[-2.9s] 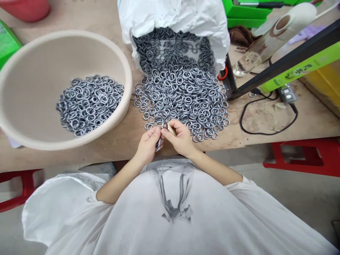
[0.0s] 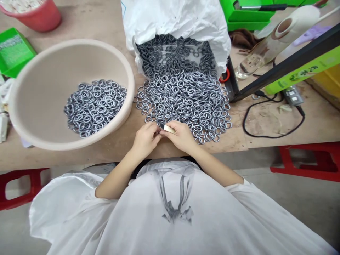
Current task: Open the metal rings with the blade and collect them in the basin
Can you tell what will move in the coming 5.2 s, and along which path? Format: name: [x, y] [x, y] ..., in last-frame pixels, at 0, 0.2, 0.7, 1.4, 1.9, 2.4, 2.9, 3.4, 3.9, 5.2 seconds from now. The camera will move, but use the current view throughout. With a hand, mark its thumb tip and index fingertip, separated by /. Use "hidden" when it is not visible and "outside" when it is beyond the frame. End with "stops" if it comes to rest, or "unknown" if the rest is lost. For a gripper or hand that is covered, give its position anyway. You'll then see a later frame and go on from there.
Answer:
small blade with cream handle: [168, 128] [174, 125] [172, 130] [168, 135] [176, 120] [169, 130] [173, 128] [174, 126] [170, 128] [172, 134]
metal ring: [160, 130] [165, 132] [166, 129] [160, 132] [161, 132] [162, 131] [164, 135] [164, 132] [159, 129] [133, 122]
left hand: [161, 134]/[159, 135] [162, 128]/[166, 137] [168, 131]/[163, 140] [162, 127]/[160, 137] [162, 127]/[158, 138] [166, 133]/[161, 142] [168, 132]/[163, 143] [166, 128]/[162, 140] [161, 124]/[159, 137] [131, 116]/[139, 127]
right hand: [158, 131]/[164, 133] [164, 127]/[166, 131] [161, 135]/[164, 135] [161, 137]/[171, 141] [166, 123]/[177, 133] [157, 134]/[162, 134] [162, 130]/[166, 135] [164, 126]/[168, 132] [164, 130]/[171, 137] [164, 137]/[170, 141]

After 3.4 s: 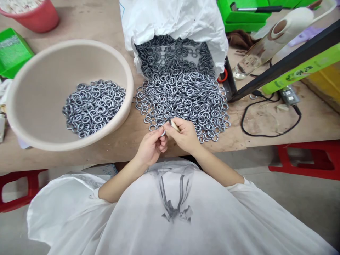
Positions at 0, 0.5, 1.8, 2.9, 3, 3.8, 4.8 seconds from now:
small blade with cream handle: [174, 125] [169, 127] [171, 134] [184, 124] [187, 121] [173, 129] [179, 105]
metal ring: [163, 132] [159, 128] [133, 122] hidden hidden hidden hidden
metal ring: hidden hidden hidden hidden [161, 128] [162, 129] [168, 111]
left hand: [166, 127]/[161, 139] [160, 123]/[158, 137] [130, 116]/[138, 127] [154, 130]/[160, 128] [160, 134]/[163, 128] [165, 130]/[158, 125] [171, 103]/[166, 117]
right hand: [163, 126]/[167, 131] [163, 129]/[171, 137] [163, 137]/[170, 140] [176, 125]/[180, 132] [180, 123]/[182, 130] [163, 132]/[167, 133] [168, 106]/[171, 111]

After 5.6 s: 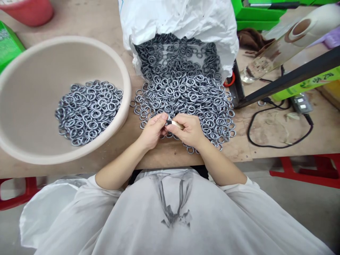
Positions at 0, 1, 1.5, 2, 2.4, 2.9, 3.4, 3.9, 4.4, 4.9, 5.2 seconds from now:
small blade with cream handle: [174, 123] [189, 103] [177, 112] [172, 117] [169, 121] [169, 125] [169, 126] [183, 101] [176, 113] [174, 108] [170, 123]
metal ring: hidden hidden [169, 117] [165, 115] [161, 117] [161, 118] [162, 118] [164, 120] hidden hidden hidden
left hand: [170, 114]/[165, 124] [167, 112]/[166, 116] [167, 113]/[168, 121] [166, 111]/[167, 124] [162, 108]/[161, 125] [163, 109]/[161, 125] [163, 109]/[161, 126] [166, 113]/[168, 123] [168, 111]/[169, 125] [167, 112]/[165, 124] [166, 111]/[163, 123]
right hand: [165, 127]/[172, 131] [176, 107]/[174, 106] [165, 112]/[163, 113] [162, 119]/[161, 118] [162, 122]/[170, 128] [160, 127]/[170, 131] [159, 128]/[171, 133] [177, 102]/[182, 102] [165, 114]/[166, 116] [167, 115]/[166, 120] [161, 124]/[170, 129]

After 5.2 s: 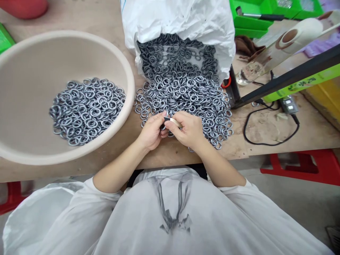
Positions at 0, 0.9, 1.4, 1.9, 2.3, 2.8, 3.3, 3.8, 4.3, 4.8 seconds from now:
small blade with cream handle: [173, 121] [194, 97] [182, 113] [182, 116] [173, 121] [191, 102] [184, 93] [178, 115] [178, 114] [174, 121]
handful of metal rings: [163, 127] [168, 129] [166, 129] [166, 130] [163, 128] [167, 132] [160, 126] [162, 130] stops
metal ring: [166, 115] [172, 121] hidden hidden hidden hidden hidden hidden hidden hidden
left hand: [170, 110]/[166, 122] [177, 119]/[177, 124] [172, 112]/[174, 121] [175, 115]/[170, 125] [173, 114]/[167, 123] [179, 122]/[174, 130] [166, 113]/[168, 118] [172, 111]/[169, 122] [172, 113]/[168, 125] [171, 114]/[166, 123]
right hand: [165, 122]/[173, 128] [185, 98]/[191, 100] [173, 114]/[171, 118] [170, 117]/[169, 118] [167, 124]/[174, 128] [182, 101]/[187, 108] [175, 94]/[177, 100] [166, 117]/[169, 118] [172, 115]/[174, 122] [166, 121]/[176, 131]

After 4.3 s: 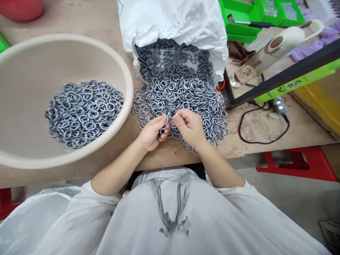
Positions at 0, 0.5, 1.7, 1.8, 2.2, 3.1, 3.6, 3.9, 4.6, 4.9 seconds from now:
small blade with cream handle: [176, 115] [172, 122] [171, 113] [172, 112] [172, 114] [186, 100] [179, 95] [178, 108] [166, 117] [167, 106]
handful of metal rings: [161, 132] [160, 130] [161, 126] [162, 128] [166, 130] [164, 130] [156, 123] [156, 124] [158, 127] [162, 132]
metal ring: hidden hidden [164, 110] [163, 111] [167, 117] [169, 122] hidden hidden hidden hidden
left hand: [170, 114]/[166, 126] [169, 115]/[164, 124] [166, 110]/[163, 119] [168, 112]/[165, 120] [172, 117]/[168, 122] [174, 119]/[169, 126] [164, 108]/[162, 113] [170, 112]/[166, 119] [165, 114]/[161, 120] [170, 117]/[165, 126]
right hand: [170, 116]/[172, 123] [165, 122]/[174, 131] [163, 117]/[162, 110] [164, 118]/[162, 110] [166, 118]/[168, 116] [177, 100]/[179, 104] [173, 99]/[176, 103] [168, 108]/[173, 115] [164, 118]/[169, 125] [177, 100]/[181, 112]

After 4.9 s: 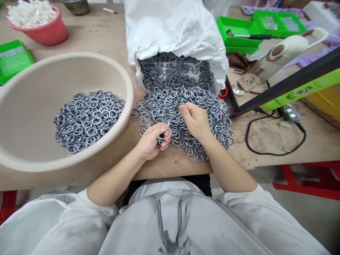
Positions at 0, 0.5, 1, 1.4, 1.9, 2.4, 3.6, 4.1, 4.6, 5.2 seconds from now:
small blade with cream handle: [168, 113] [170, 100] [178, 113] [171, 119] [173, 120] [174, 120] hidden [186, 105] [180, 114] [174, 121]
handful of metal rings: [160, 139] [155, 129] [160, 134] [162, 133] [160, 135] [160, 138] [162, 138] [155, 129] [160, 133] [162, 135]
metal ring: hidden hidden [168, 122] [164, 119] [164, 120] [164, 122] [169, 129] hidden hidden hidden
left hand: [169, 124]/[164, 133] [160, 120]/[163, 120] [165, 117]/[165, 125] [167, 121]/[165, 126] [169, 124]/[165, 130] [170, 122]/[164, 130] [171, 123]/[164, 134] [157, 119]/[160, 123] [165, 117]/[165, 123] [166, 120]/[163, 132]
right hand: [176, 107]/[181, 119] [168, 101]/[170, 104] [169, 113]/[170, 123] [164, 124]/[163, 119] [164, 123]/[166, 121] [164, 122]/[166, 123] [173, 113]/[177, 123] [184, 108]/[187, 107] [170, 115]/[170, 120] [163, 125]/[164, 121]

